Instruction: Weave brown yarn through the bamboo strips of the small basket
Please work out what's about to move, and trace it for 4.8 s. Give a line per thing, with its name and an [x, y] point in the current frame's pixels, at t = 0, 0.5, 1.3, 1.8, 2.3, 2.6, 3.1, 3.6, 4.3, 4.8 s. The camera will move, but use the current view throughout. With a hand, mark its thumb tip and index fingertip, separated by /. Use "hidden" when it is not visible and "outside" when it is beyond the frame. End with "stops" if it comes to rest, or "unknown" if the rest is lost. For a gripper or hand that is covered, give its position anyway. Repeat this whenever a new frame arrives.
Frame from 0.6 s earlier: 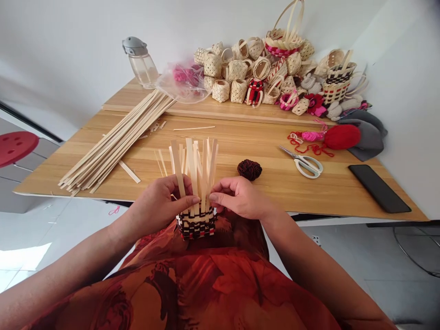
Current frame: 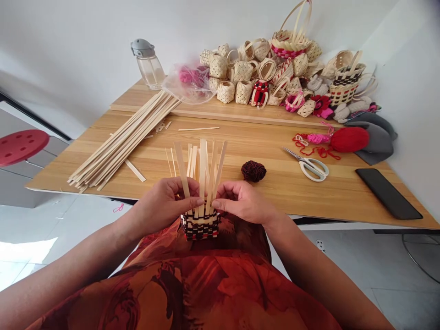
small unfinished bamboo basket: [201, 205] [199, 206] [198, 206] [200, 206] [203, 207] [201, 209] [199, 206] [191, 202] [190, 201] [184, 202]
ball of dark brown yarn: [254, 171] [254, 171] [251, 171] [252, 170] [254, 174] [261, 181] [256, 178] [252, 178] [256, 180] [257, 180]
left hand: [206, 200]/[198, 199] [207, 201]/[216, 197] [206, 192]/[215, 194] [204, 168]/[217, 196] [222, 204]/[223, 210] [212, 204]/[217, 202] [207, 206]/[218, 205] [191, 195]/[199, 193] [184, 194]/[190, 187] [178, 186]/[188, 160]
right hand: [208, 209]/[216, 204] [208, 202]/[216, 205] [230, 220]/[232, 225] [214, 137]/[217, 140] [196, 115]/[198, 115] [229, 122]/[226, 124] [219, 121]/[220, 121] [259, 186]/[242, 190] [259, 187]/[258, 203] [200, 208]/[204, 195]

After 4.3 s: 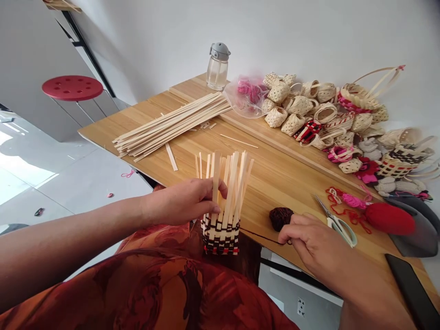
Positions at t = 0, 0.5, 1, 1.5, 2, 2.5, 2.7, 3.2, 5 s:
small unfinished bamboo basket: [222, 217] [213, 213] [211, 207] [211, 202] [210, 211] [211, 212] [211, 207] [225, 191] [245, 143]
left hand: [220, 208]/[225, 202] [219, 198]/[233, 175] [206, 246]/[213, 198] [195, 217]/[207, 196] [192, 222]/[204, 205] [199, 231]/[204, 185] [213, 227]/[212, 198] [222, 202]/[221, 170] [243, 151]/[243, 147]
right hand: [290, 232]/[282, 248] [226, 227]/[230, 214] [221, 223]/[226, 230] [226, 221]/[223, 222] [226, 228]/[229, 231] [226, 232]/[227, 231] [224, 229]/[223, 228] [237, 208]/[234, 211] [299, 232]/[298, 204]

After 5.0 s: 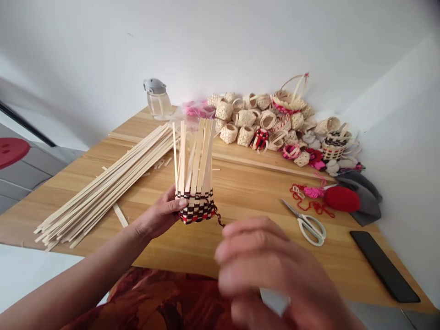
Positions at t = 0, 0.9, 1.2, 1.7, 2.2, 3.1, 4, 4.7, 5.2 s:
small unfinished bamboo basket: [195, 187] [204, 171] [211, 174] [220, 173] [218, 174] [213, 177] [212, 179] stops
left hand: [190, 202]/[197, 187] [210, 186]/[193, 157] [213, 192]/[199, 159] [214, 191]/[211, 168] [209, 181]/[208, 169] [202, 174]/[200, 180] [203, 179]/[201, 179] [202, 178]/[201, 180] [203, 179]/[202, 172]
right hand: [247, 309]/[240, 273] [232, 183]/[240, 161] [208, 182]/[213, 167] [223, 175]/[226, 163] [222, 178]/[221, 168] [219, 183]/[218, 173] [218, 184]/[216, 177] [213, 185]/[210, 175] [215, 186]/[213, 175]

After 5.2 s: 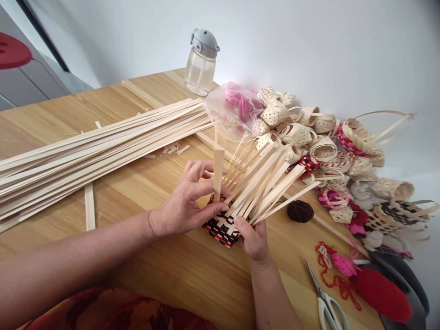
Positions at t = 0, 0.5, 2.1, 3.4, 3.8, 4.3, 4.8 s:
small unfinished bamboo basket: [234, 207] [237, 209] [230, 201] [222, 176] [226, 181] [229, 184] [230, 189]
left hand: [227, 205]/[230, 195] [226, 201]/[228, 163] [231, 227]/[232, 173] [214, 185]/[218, 174] [224, 200]/[223, 179] [225, 206]/[226, 182] [221, 206]/[223, 172]
right hand: [236, 217]/[237, 196] [241, 217]/[246, 195] [215, 223]/[229, 191] [221, 214]/[240, 186] [236, 208]/[241, 185] [225, 210]/[243, 185] [223, 210]/[237, 191]

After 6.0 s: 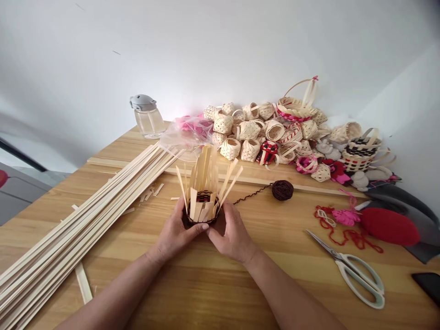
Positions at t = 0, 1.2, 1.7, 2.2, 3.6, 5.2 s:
small unfinished bamboo basket: [203, 202] [192, 189] [196, 192] [195, 191] [193, 189] [185, 186]
left hand: [207, 224]/[200, 203] [171, 194]/[194, 195] [178, 199]/[196, 195] [175, 196]/[197, 195] [174, 192]/[195, 193] [193, 208]/[193, 191]
right hand: [208, 228]/[217, 194] [227, 207]/[228, 191] [229, 203]/[224, 196] [227, 202]/[219, 202] [225, 201]/[222, 208] unknown

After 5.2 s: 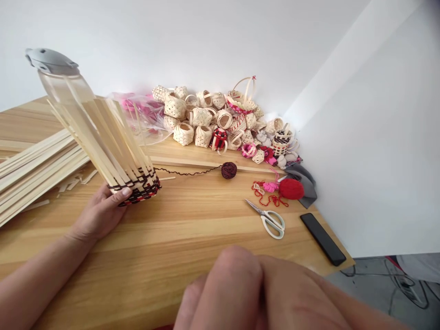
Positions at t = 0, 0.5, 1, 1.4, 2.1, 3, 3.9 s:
small unfinished bamboo basket: [124, 165] [127, 167] [136, 171] [138, 175] [137, 175] [140, 173] [144, 178]
left hand: [134, 187]/[136, 172] [136, 186]/[137, 165] [145, 195]/[140, 177] [148, 198]/[140, 185] [138, 192]/[138, 187] [130, 189]/[144, 177] [132, 194]/[142, 174]

